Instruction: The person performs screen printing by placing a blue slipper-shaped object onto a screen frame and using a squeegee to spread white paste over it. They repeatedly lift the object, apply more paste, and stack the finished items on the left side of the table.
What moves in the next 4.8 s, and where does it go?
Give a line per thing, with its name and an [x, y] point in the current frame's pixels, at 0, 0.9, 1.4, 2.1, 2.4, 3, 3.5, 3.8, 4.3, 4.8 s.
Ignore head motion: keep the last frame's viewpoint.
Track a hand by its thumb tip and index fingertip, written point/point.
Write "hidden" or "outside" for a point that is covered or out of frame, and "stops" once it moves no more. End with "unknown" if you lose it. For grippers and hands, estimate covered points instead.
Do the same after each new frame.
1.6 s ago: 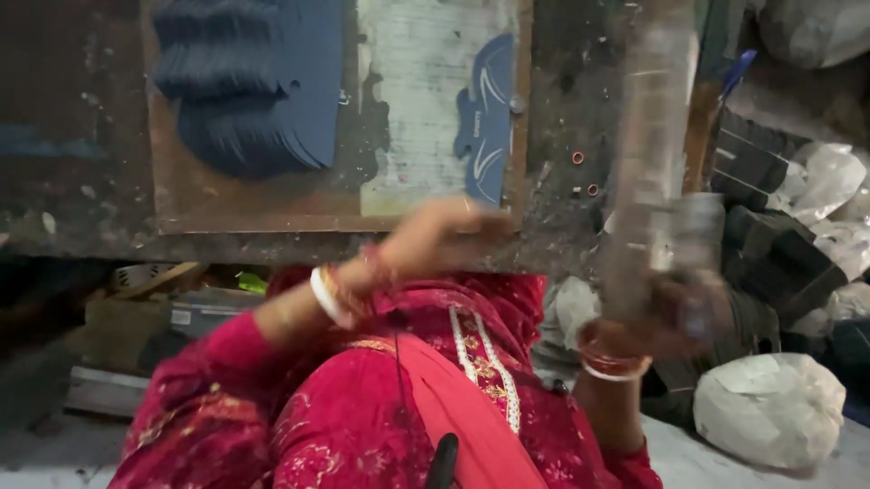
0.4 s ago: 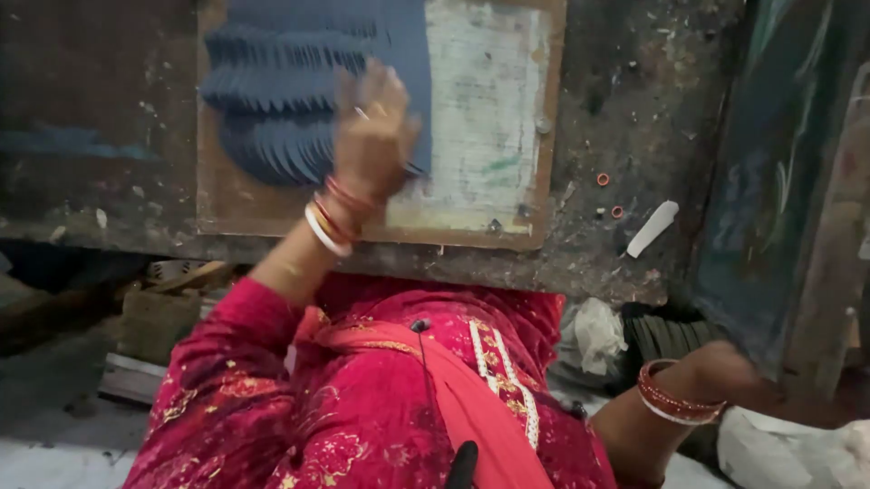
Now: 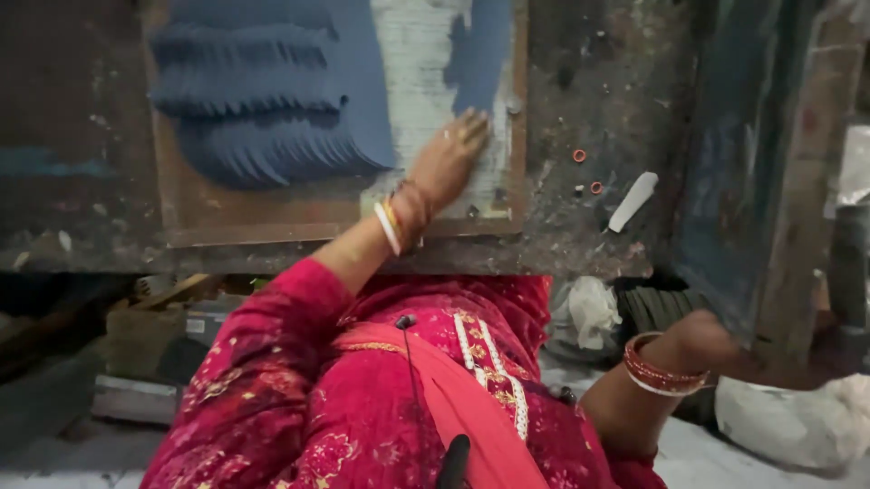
wooden screen printing frame: [775, 170] [585, 133] [563, 111] [563, 111] [626, 129] [726, 146] [730, 157] [736, 163] [665, 153] [564, 115]
small flat squeegee: hidden [558, 240] [494, 117] [487, 225] [624, 237] [781, 264] [789, 267] [790, 265] [705, 233] [492, 60]
blue slipper-shaped piece: [480, 52] [475, 120] [475, 120] [475, 120] [475, 120] hidden hidden hidden hidden hidden
blue slipper-shaped piece: hidden hidden hidden hidden [365, 82] [365, 82] [456, 73] [487, 68] [480, 118] [475, 118]
left hand: [469, 168]/[490, 139] [453, 267]/[466, 254] [439, 254]/[408, 246] [439, 258]/[405, 249] [486, 270]/[492, 237] [373, 6]/[372, 5] [463, 184]/[485, 155] [475, 168]/[501, 151] [477, 247]/[490, 229] [439, 263]/[408, 252]
right hand: [781, 333]/[844, 312] [588, 251]/[602, 237] [487, 127]/[500, 120] [501, 242]/[480, 222] [603, 266]/[609, 251] [765, 306]/[794, 301] [762, 310]/[794, 309] [781, 312]/[811, 296] [709, 279]/[725, 270] [490, 78]/[498, 68]

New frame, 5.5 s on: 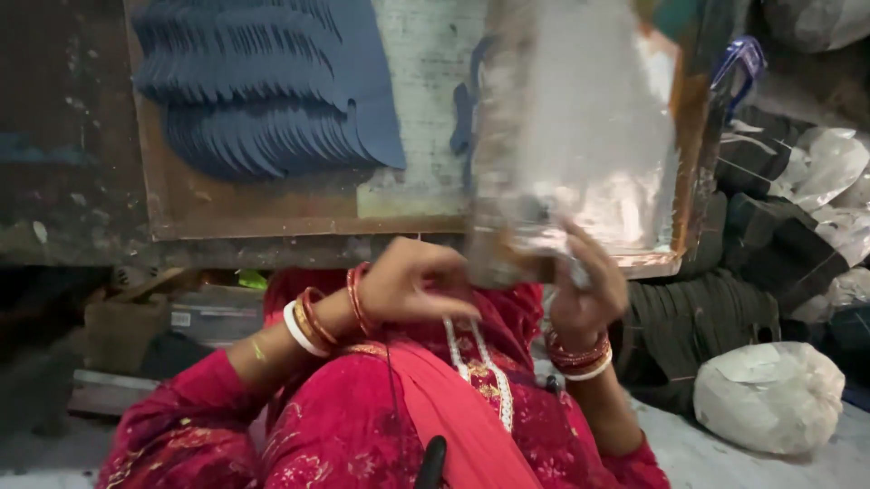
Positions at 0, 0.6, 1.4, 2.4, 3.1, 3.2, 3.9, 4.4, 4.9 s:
wooden screen printing frame: [591, 122] [748, 166] [745, 187] [562, 116] [565, 122] [601, 128] [772, 161] [762, 176] [750, 197]
small flat squeegee: [557, 238] [807, 281] [812, 283] [496, 103] [526, 233] [567, 245] [833, 284] [831, 293] [816, 293]
blue slipper-shaped piece: [466, 115] [454, 48] hidden hidden hidden hidden hidden hidden hidden
blue slipper-shaped piece: hidden hidden [489, 55] hidden hidden [481, 118] hidden hidden hidden
blue slipper-shaped piece: hidden hidden hidden hidden hidden [361, 76] [361, 76] [479, 50] [495, 109]
left hand: [466, 292]/[454, 264] [421, 30]/[423, 16] [488, 156]/[502, 137] [435, 264]/[406, 256] [441, 277]/[416, 264] [469, 294]/[465, 265] outside [473, 162]/[492, 141] [483, 216]/[499, 194]
right hand: [552, 253]/[552, 238] [785, 326]/[814, 316] [777, 324]/[814, 327] [494, 114]/[498, 102] [524, 254]/[518, 236] [569, 263]/[576, 245] [787, 317]/[823, 327] [771, 335]/[820, 358] [773, 324]/[822, 350]

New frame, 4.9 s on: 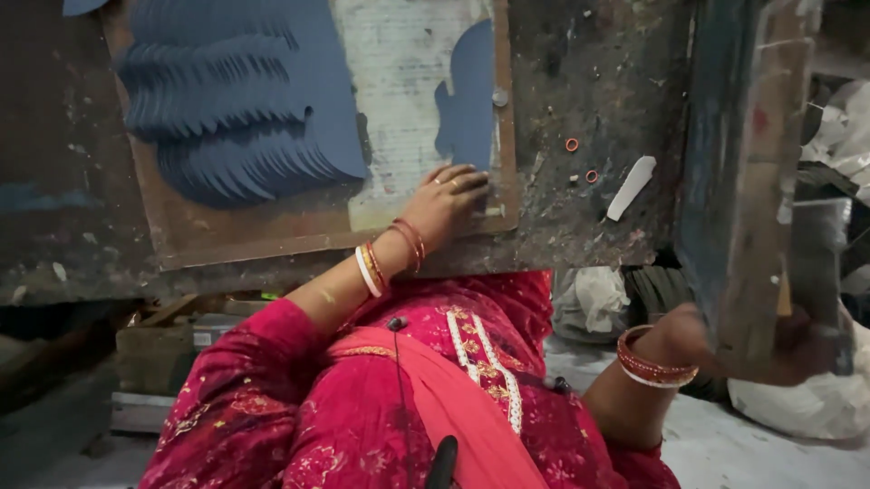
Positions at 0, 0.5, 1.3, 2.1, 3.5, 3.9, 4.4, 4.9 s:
wooden screen printing frame: [745, 170] [553, 108] [545, 93] [641, 141] [758, 143] [744, 151] [554, 100] [547, 102]
small flat squeegee: [818, 269] [558, 188] [464, 24] [680, 231] [830, 243] [816, 232] [488, 197] [460, 105]
blue slipper-shaped piece: [468, 102] hidden hidden [458, 118] hidden hidden hidden hidden
blue slipper-shaped piece: hidden hidden hidden [322, 89] [467, 19] [472, 85] [470, 94] [468, 105]
left hand: [470, 212]/[485, 188] [438, 248]/[432, 233] [427, 254]/[394, 245] [459, 215]/[471, 194] [471, 119]/[487, 100] [484, 200]/[491, 176] [435, 253]/[433, 238] [426, 259]/[398, 251]
right hand: [774, 305]/[827, 331] [584, 213]/[590, 196] [469, 50]/[460, 23] [621, 265]/[638, 245] [780, 287]/[816, 298] [782, 286]/[824, 293] [510, 194]/[508, 176] [481, 124]/[460, 103]

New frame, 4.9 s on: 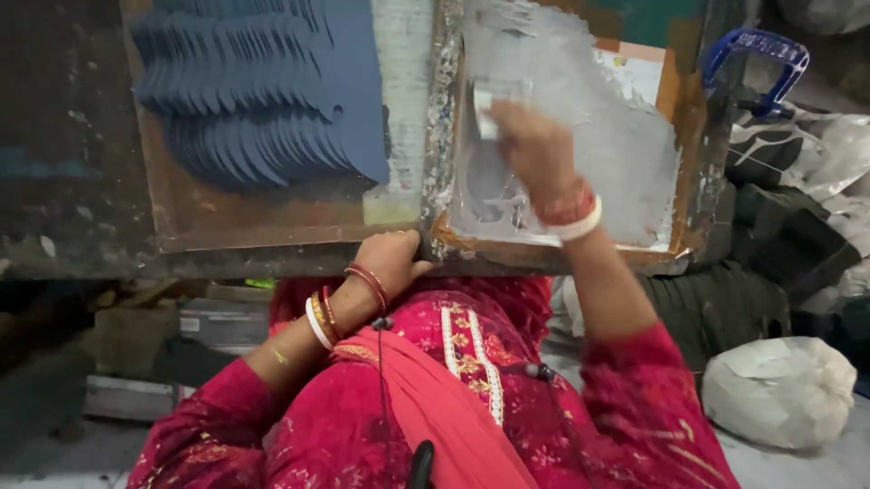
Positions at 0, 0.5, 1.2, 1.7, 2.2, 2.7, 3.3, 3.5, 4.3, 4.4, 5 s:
wooden screen printing frame: [574, 120] [632, 138] [753, 176] [761, 185] [734, 175] [583, 117] [583, 117] [618, 127] [772, 199] [770, 198] [765, 189]
small flat squeegee: [487, 115] [617, 248] [814, 284] [824, 281] [779, 257] [508, 128] [500, 241] [573, 251] [846, 295] [844, 294] [829, 278]
blue slipper-shaped piece: hidden [365, 96] [365, 96] [498, 48] [491, 108] [492, 116] stops
left hand: [437, 265]/[409, 255] [486, 293]/[493, 264] [349, 66]/[335, 44] [494, 145]/[509, 117] [486, 221]/[500, 199] [452, 268]/[419, 253] [451, 264]/[417, 253] [488, 294]/[465, 276] [461, 96]/[464, 88] [462, 95]/[464, 88] [465, 89]/[467, 81]
right hand: [505, 135]/[487, 113] [586, 261]/[587, 249] [780, 323]/[817, 333] [775, 319]/[819, 329] [754, 310]/[799, 309] [517, 134]/[509, 113] [514, 253]/[492, 237] [578, 269]/[575, 254] [791, 322]/[844, 339] [780, 317]/[836, 347] [786, 317]/[829, 342]

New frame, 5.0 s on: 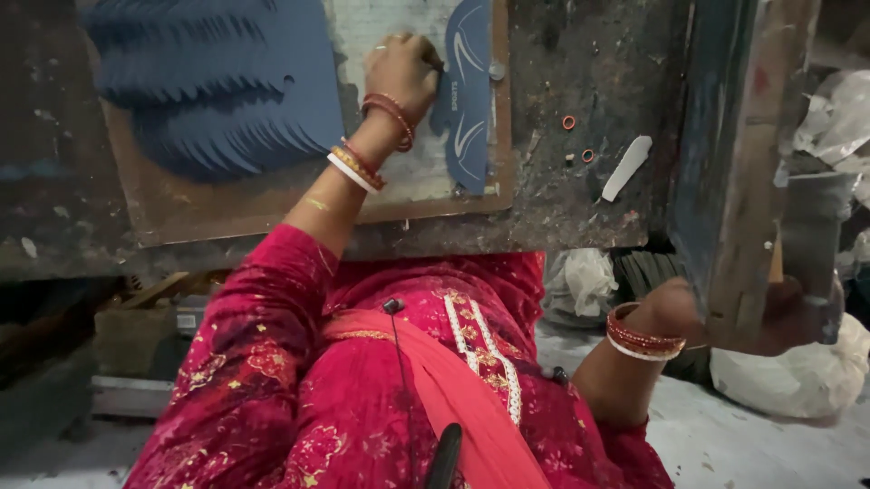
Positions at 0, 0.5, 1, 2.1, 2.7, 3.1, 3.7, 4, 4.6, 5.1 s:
wooden screen printing frame: [741, 149] [736, 132] [747, 132] [551, 84] [551, 84] [551, 84] [693, 128] [736, 149] [722, 143] [751, 144]
small flat squeegee: [813, 242] [801, 225] [816, 243] [581, 184] outside [475, 209] [748, 224] [807, 242] [791, 224] [805, 230]
blue slipper-shaped piece: hidden [311, 67] [467, 7] hidden hidden hidden [470, 95] [470, 95] [463, 94] hidden
left hand: [434, 64]/[436, 56] [312, 78]/[291, 50] [474, 113]/[483, 95] [435, 247]/[408, 230] [429, 241]/[393, 236] [430, 246]/[393, 238] [421, 76]/[421, 76] [431, 70]/[435, 60] [427, 63]/[427, 57] [335, 98]/[318, 72]
right hand: [770, 285]/[812, 309] [769, 284]/[805, 289] [776, 282]/[818, 281] [582, 182]/[585, 170] [474, 12]/outside [492, 223]/[465, 205] [720, 254]/[735, 237] [781, 285]/[794, 274] [775, 277]/[814, 292] [762, 276]/[818, 293]

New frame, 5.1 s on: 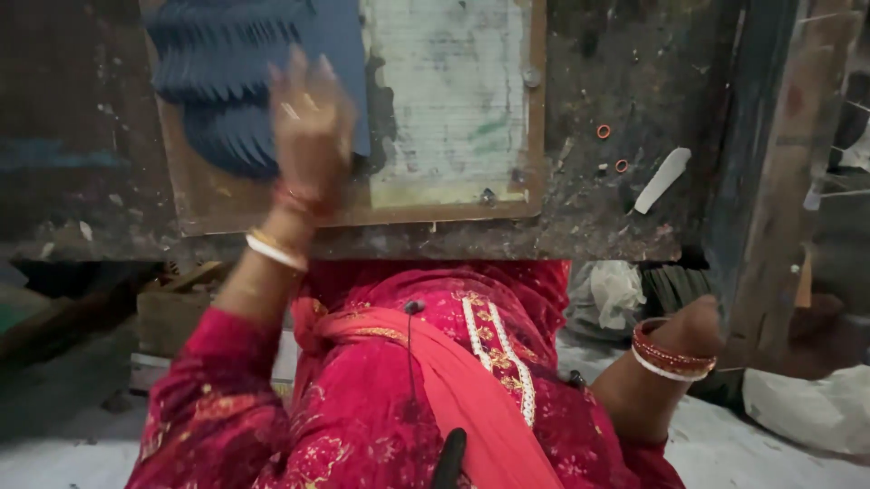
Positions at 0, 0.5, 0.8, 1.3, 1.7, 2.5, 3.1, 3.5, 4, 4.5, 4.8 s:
wooden screen printing frame: [786, 163] [774, 155] [769, 168] [778, 166] [705, 142] [572, 79] [572, 79] [668, 108] [763, 129] [767, 138] [787, 142]
small flat squeegee: [840, 258] [844, 241] [836, 245] [848, 249] [749, 211] [500, 49] [485, 205] [696, 205] [822, 232] [826, 237] [854, 240]
blue slipper-shaped piece: [343, 61] [424, 31] [384, 46] [494, 61] [485, 93] hidden hidden [490, 81] outside hidden hidden
blue slipper-shaped piece: hidden hidden hidden [368, 40] [368, 40] [368, 40] [368, 40] [368, 40] [368, 40] [493, 12] [497, 62]
left hand: [354, 101]/[338, 75] [464, 124]/[462, 87] [417, 118]/[416, 104] [487, 159]/[508, 132] [482, 207]/[496, 191] [443, 227]/[409, 218] [439, 237]/[405, 224] [481, 204]/[492, 176] outside [490, 110]/[503, 88] [481, 177]/[506, 145]
right hand: [790, 303]/[851, 326] [775, 279]/[842, 311] [804, 297]/[852, 316] [798, 296]/[852, 319] [755, 262]/[777, 254] [493, 62]/[514, 59] [499, 211]/[475, 196] [616, 225]/[629, 208] [801, 279]/[823, 272] [779, 282]/[824, 284] [799, 287]/[853, 310]

